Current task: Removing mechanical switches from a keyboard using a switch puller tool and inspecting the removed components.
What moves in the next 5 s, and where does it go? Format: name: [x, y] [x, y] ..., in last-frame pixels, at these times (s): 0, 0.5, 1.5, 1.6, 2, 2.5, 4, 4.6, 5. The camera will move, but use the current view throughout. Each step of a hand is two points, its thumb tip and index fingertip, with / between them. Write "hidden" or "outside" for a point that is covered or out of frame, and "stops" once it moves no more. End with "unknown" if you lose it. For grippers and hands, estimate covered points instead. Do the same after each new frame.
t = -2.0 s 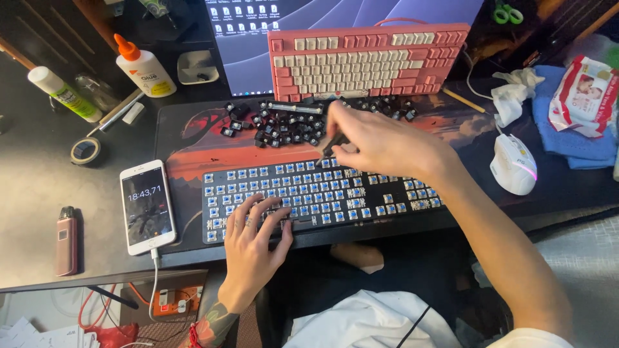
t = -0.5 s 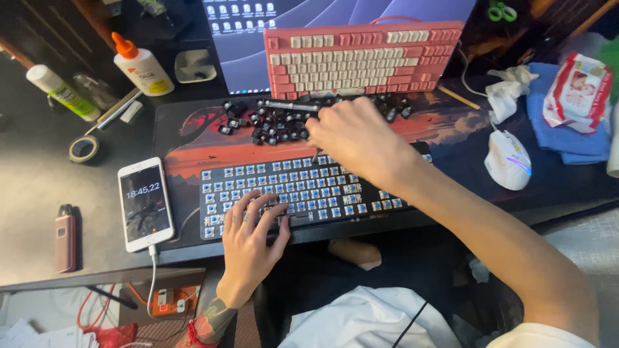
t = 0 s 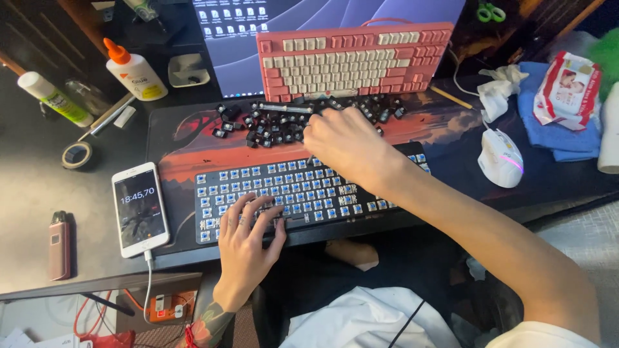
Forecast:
left hand: [281, 220]/[280, 209] [279, 220]/[280, 210] [281, 219]/[279, 209] [281, 219]/[280, 208] [281, 219]/[280, 208] [280, 219]/[278, 208] [192, 160]/[197, 162] [197, 191]/[198, 187] [259, 239]/[260, 238]
right hand: [339, 142]/[322, 141] [349, 140]/[309, 122] [305, 158]/[318, 143] [312, 155]/[314, 119] [327, 146]/[313, 142] [310, 144]/[313, 131] [304, 134]/[331, 124] [308, 140]/[312, 130] [319, 156]/[321, 138]

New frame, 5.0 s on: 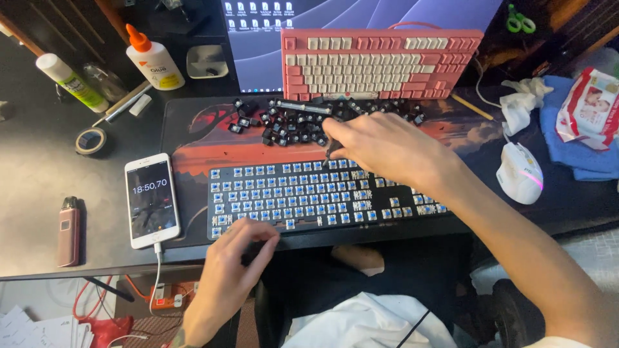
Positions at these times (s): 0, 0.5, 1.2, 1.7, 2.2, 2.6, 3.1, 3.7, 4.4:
black-handled screwdriver: [331, 146] [324, 140] [393, 133] [394, 144] [395, 152] [395, 158] hidden hidden [413, 142]
left hand: [273, 241]/[274, 240] [278, 244]/[280, 244] [301, 250]/[305, 251] [343, 258]/[347, 260] [344, 247]/[352, 247] [332, 228]/[331, 200] stops
right hand: [339, 160]/[342, 142] [314, 142]/[352, 160] [374, 133]/[376, 125] [349, 264]/[351, 254] [382, 197]/[383, 199] [377, 163]/[376, 162] [373, 163]/[374, 163] [375, 165]/[372, 153] [422, 135]/[424, 127]

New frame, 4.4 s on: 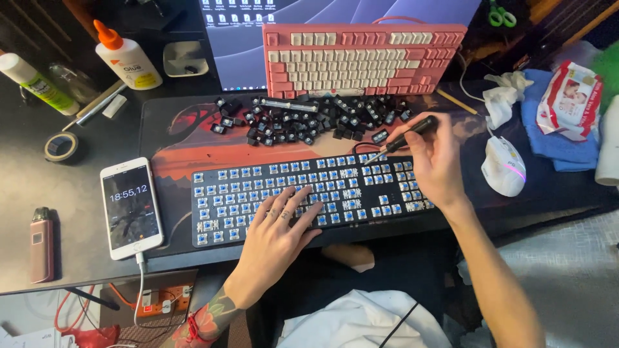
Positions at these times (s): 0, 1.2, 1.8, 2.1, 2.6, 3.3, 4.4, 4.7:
black-handled screwdriver: [399, 140] [390, 140] [385, 132] [380, 129] [372, 136] [372, 131] [379, 130] [374, 132]
left hand: [318, 228]/[320, 203] [318, 227]/[319, 203] [334, 184]/[337, 170] [375, 157]/[375, 126] [390, 161]/[380, 135] [384, 150]/[373, 140] [381, 148]/[372, 136] [377, 151]/[376, 142]
right hand: [408, 133]/[410, 124] [395, 133]/[398, 126] [374, 137]/[384, 130] [363, 147]/[391, 134] [367, 127]/[368, 118] [371, 131]/[378, 120] [369, 135]/[382, 121] [376, 134]/[375, 128]

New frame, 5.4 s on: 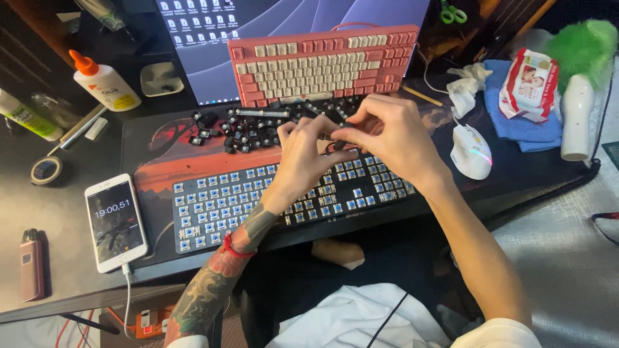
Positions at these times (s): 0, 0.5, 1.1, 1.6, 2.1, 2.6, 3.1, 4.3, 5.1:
black-handled screwdriver: [343, 130] [345, 137] [342, 129] [346, 130] [338, 126] [339, 125] [200, 140] [384, 152] [411, 211]
left hand: [355, 157]/[342, 135] [356, 155]/[346, 141] [351, 151]/[339, 130] [357, 156]/[345, 130] [341, 148]/[337, 144] [328, 231]/[309, 146] [327, 228]/[316, 168] [307, 235]/[299, 169] [309, 231]/[307, 172]
right hand: [338, 133]/[348, 122] [343, 127]/[341, 125] [335, 139]/[342, 124] [336, 140]/[337, 126] [335, 134]/[329, 113] [333, 130]/[344, 117] [208, 158]/[204, 156] [358, 157]/[358, 154] [383, 211]/[382, 205]

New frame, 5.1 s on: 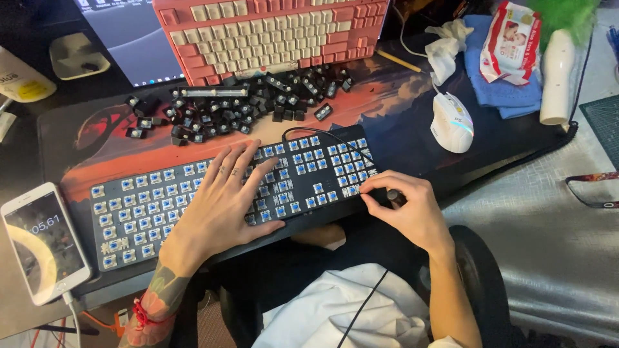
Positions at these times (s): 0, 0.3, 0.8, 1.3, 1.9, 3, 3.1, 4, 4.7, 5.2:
black-handled screwdriver: [394, 196] [407, 198] [409, 201] [404, 173] [351, 127] [329, 126] [330, 125] [365, 111] [345, 116] [345, 115]
black keyboard cable: [334, 136] [334, 136] [334, 136] [334, 127] [320, 127] [306, 129] stops
left hand: [283, 225]/[274, 159] [272, 230]/[257, 152] [269, 229]/[260, 173] [267, 230]/[264, 178] stops
right hand: [363, 198]/[361, 192] [379, 196]/[379, 189] [387, 194]/[392, 191] [383, 170]/[386, 163] [334, 137]/[332, 135] [324, 140]/[323, 120] [325, 141]/[326, 125] [366, 96]/[368, 97] [345, 106]/[345, 105] [345, 106]/[345, 105]

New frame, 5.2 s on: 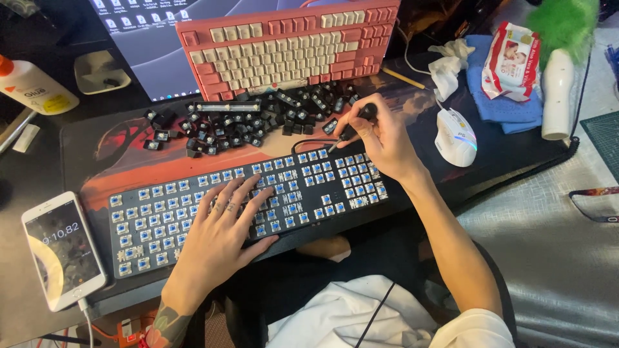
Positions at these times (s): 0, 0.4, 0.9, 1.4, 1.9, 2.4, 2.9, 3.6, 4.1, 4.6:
black-handled screwdriver: [351, 129] [354, 128] [349, 128] [333, 136] [336, 126] [338, 126] [337, 132] [334, 120] [332, 124] [335, 127]
left hand: [277, 236]/[269, 187] [277, 235]/[270, 187] [276, 236]/[269, 187] [277, 236]/[269, 187] [277, 237]/[268, 191] [275, 235]/[269, 188] [278, 217]/[270, 184] [335, 133]/[332, 121] [343, 135]/[342, 128] [342, 137]/[340, 128]
right hand: [352, 120]/[352, 119] [356, 115]/[355, 117] [339, 133]/[334, 128] [335, 129]/[319, 105] [351, 114]/[329, 109] [344, 109]/[326, 114] [336, 118]/[329, 109] [342, 112]/[336, 109] [340, 118]/[332, 110] [341, 124]/[338, 116]

